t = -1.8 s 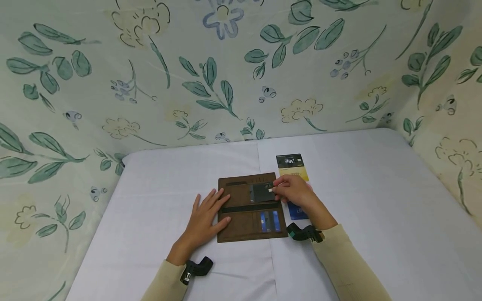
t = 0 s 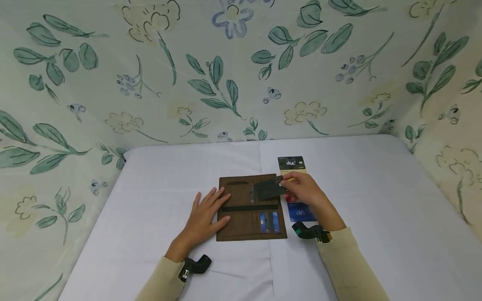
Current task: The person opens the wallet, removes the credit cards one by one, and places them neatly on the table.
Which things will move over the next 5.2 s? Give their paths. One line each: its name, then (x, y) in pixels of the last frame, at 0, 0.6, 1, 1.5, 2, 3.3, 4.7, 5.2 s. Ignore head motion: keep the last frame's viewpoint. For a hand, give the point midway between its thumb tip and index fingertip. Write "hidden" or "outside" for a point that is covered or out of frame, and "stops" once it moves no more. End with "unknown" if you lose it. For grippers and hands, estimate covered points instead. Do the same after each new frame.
plain dark gray card: (270, 188) (281, 179) (284, 185) (295, 201) (306, 222) (309, 232) stops
right hand: (285, 182) (297, 173) (301, 180) (310, 196) (322, 219) (328, 231) (326, 228) (310, 208)

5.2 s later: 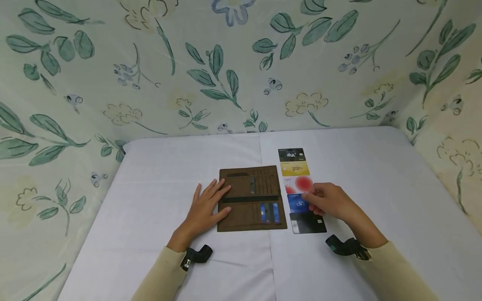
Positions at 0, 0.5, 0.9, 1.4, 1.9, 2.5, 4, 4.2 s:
right hand: (310, 200) (285, 189) (268, 181) (260, 176) (262, 177) (261, 177) (258, 181) (258, 182)

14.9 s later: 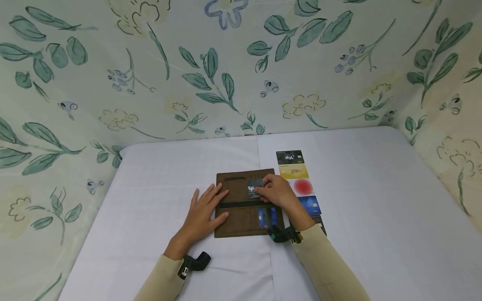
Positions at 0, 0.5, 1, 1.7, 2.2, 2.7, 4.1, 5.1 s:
black VIP card: (257, 188) (257, 188) (258, 188) (259, 188) (261, 188) (262, 188) (279, 170) (306, 151)
right hand: (262, 189) (262, 189) (265, 189) (271, 187) (272, 187) (274, 186) (296, 165) (323, 147)

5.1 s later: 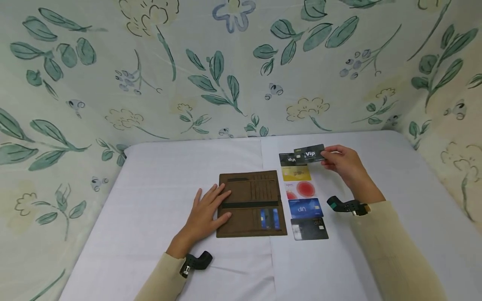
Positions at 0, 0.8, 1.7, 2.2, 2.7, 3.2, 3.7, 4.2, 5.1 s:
black VIP card: (310, 154) (320, 153) (320, 158) stops
right hand: (327, 150) (339, 149) (339, 155) (337, 156) (339, 155) (337, 155) (324, 160) (306, 182) (286, 207)

